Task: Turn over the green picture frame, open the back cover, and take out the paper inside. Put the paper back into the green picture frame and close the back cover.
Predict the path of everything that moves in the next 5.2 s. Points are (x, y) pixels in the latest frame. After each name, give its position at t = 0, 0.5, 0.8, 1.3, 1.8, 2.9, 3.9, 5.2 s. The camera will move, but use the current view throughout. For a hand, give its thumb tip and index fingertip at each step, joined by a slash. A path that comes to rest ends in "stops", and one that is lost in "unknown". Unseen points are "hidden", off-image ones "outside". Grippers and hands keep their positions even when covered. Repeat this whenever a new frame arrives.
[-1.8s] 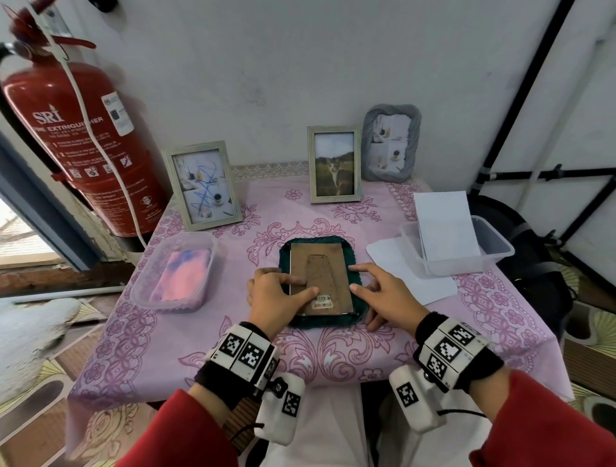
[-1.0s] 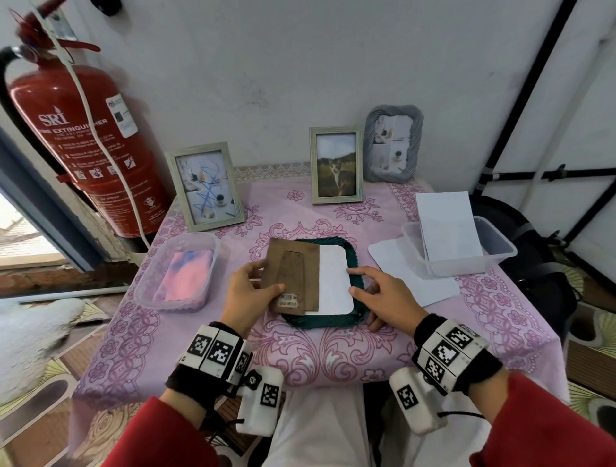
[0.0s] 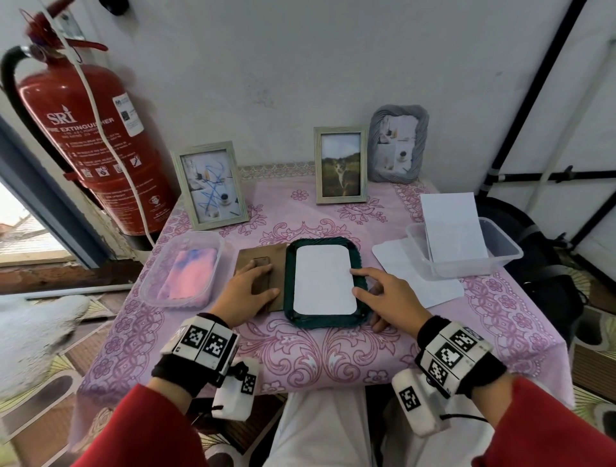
brown back cover: (260, 277) (251, 283) (246, 278) stops
white rounded paper sheet: (324, 279) (324, 279) (324, 279) (324, 275) (306, 273) (338, 253) (417, 271) (410, 273)
left hand: (275, 289)/(270, 263) (275, 276)/(269, 265) (304, 283)/(293, 276) (301, 281)/(291, 278) (282, 276)/(274, 273) (313, 257)/(306, 239) (396, 279)/(383, 267) (426, 214)/(419, 207)
right hand: (355, 287)/(348, 270) (355, 287)/(349, 271) (354, 287)/(348, 271) (352, 290)/(349, 269) (352, 290)/(347, 267) (408, 248)/(407, 236) (442, 272)/(430, 268) (471, 211)/(477, 206)

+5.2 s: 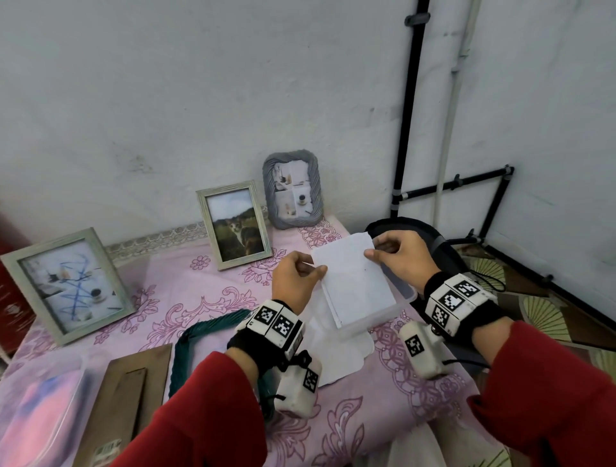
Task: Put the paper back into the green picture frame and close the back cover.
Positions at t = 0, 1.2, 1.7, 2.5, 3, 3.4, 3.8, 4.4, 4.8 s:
green picture frame: (219, 364) (219, 364) (219, 364) (219, 364) (219, 364) (219, 364) (219, 364) (223, 379) (221, 380)
cat photo with white back: (353, 277) (269, 268) (213, 330) (204, 383) (207, 393) (195, 402) (189, 406) (185, 408) (177, 416)
left hand: (323, 267)/(313, 262) (241, 266)/(234, 247) (195, 321)/(190, 299) (191, 374)/(187, 344) (194, 398)/(184, 364) (203, 438)/(191, 368) (208, 443)/(193, 372) (206, 435)/(190, 367) (146, 397)/(138, 368)
right hand: (366, 254)/(370, 247) (296, 236)/(299, 210) (251, 317)/(248, 267) (241, 359)/(231, 330) (247, 371)/(249, 328) (243, 378)/(243, 337) (236, 412)/(238, 344) (245, 422)/(237, 350) (242, 415)/(237, 347)

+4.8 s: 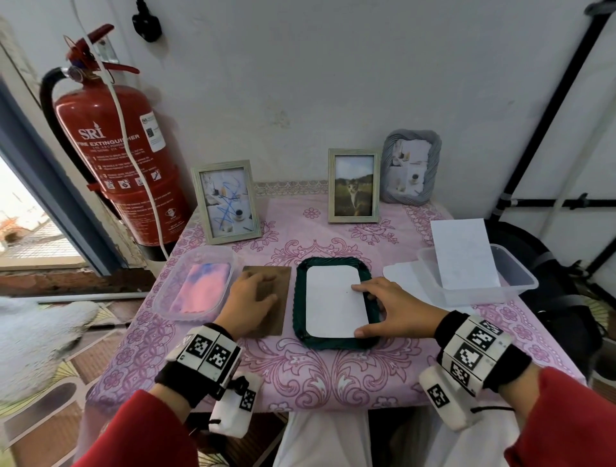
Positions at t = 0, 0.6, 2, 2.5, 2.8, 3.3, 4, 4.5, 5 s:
green picture frame: (336, 302) (350, 303) stops
brown back cover: (262, 300) (278, 302) (279, 278) (327, 281) (340, 291) (352, 297) (350, 301) stops
cat photo with white back: (336, 301) (349, 301) (365, 299) (365, 299) (365, 299) hidden hidden hidden hidden
left hand: (277, 296)/(270, 275) (288, 308)/(266, 286) (280, 268)/(263, 235) (317, 274)/(298, 249) (331, 285)/(311, 261) (343, 291)/(320, 267) (326, 290)/(312, 281) (329, 303)/(317, 288) (328, 303)/(317, 288)
right hand: (354, 332)/(351, 283) (372, 323)/(367, 282) (374, 306)/(370, 280) (390, 298)/(385, 278) (392, 302)/(384, 281) (391, 302)/(384, 282) (378, 299)/(378, 279) (368, 304)/(372, 282) (367, 305)/(372, 285)

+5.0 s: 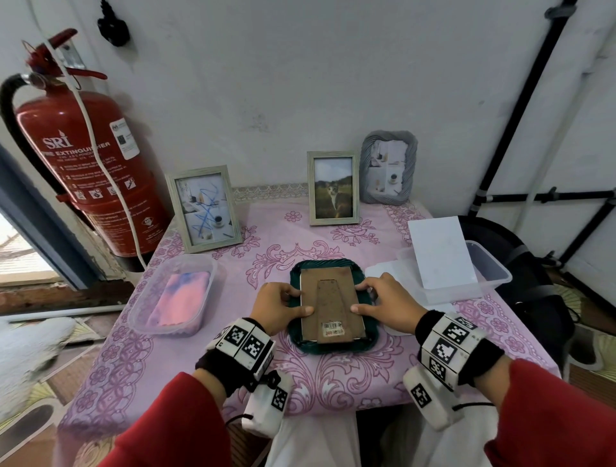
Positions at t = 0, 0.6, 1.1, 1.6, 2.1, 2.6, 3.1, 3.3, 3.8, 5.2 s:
left hand: (311, 307)/(299, 292) (312, 318)/(302, 292) (309, 327)/(298, 294) (304, 306)/(291, 288) (310, 303)/(287, 274) (310, 302)/(287, 271) (309, 303)/(289, 272) (309, 303)/(286, 272) (310, 303)/(285, 272) (308, 305)/(295, 268)
right hand: (349, 307)/(354, 286) (353, 316)/(355, 285) (356, 328)/(354, 290) (354, 309)/(353, 283) (342, 297)/(352, 269) (344, 298)/(353, 267) (345, 296)/(350, 267) (344, 296)/(349, 268) (343, 296)/(348, 266) (343, 296)/(344, 264)

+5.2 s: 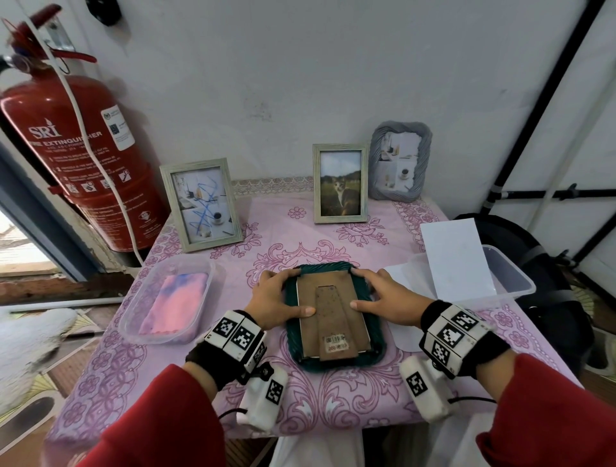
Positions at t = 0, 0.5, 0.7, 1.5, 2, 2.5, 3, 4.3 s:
left hand: (312, 311)/(298, 270) (311, 311)/(297, 273) (312, 312)/(296, 269) (311, 363)/(298, 345) (308, 365)/(299, 346) (309, 363)/(301, 346) (309, 366)/(308, 347) (302, 358)/(304, 354)
right hand: (349, 303)/(351, 267) (349, 302)/(349, 270) (349, 303)/(350, 268) (369, 351)/(376, 343) (372, 349)/(376, 345) (375, 351)/(371, 344) (375, 350)/(371, 349) (374, 353)/(358, 337)

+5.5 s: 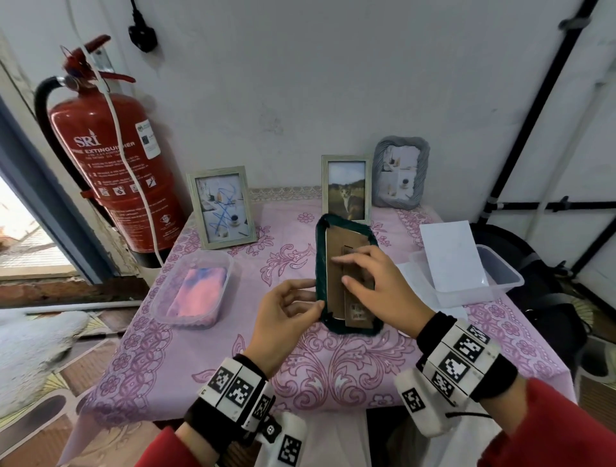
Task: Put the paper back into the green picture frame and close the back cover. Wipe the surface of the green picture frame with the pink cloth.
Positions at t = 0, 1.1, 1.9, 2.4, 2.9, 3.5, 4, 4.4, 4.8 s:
green picture frame: (348, 275) (336, 243) (312, 291) (311, 306) stops
cat photo with white back: hidden (336, 240) (312, 287) (309, 302) (309, 303) (309, 303) (309, 303) (309, 303) hidden
pink cloth: (198, 293) (198, 293) (198, 293) (198, 293) (198, 293) (205, 289) (230, 239) (316, 286) (309, 294)
left hand: (322, 304)/(318, 284) (306, 259)/(293, 231) (287, 298)/(276, 272) (287, 311)/(274, 287) (225, 271)/(227, 256) (205, 296)/(212, 281) (237, 247)/(240, 226) (321, 288)/(320, 273) (305, 288)/(304, 262)
right hand: (343, 277)/(333, 259) (370, 229)/(368, 220) (332, 303)/(347, 265) (332, 312)/(345, 281) (338, 308)/(343, 282) (339, 309)/(342, 283) (339, 310)/(342, 284) (340, 309)/(342, 284) (345, 298)/(342, 285)

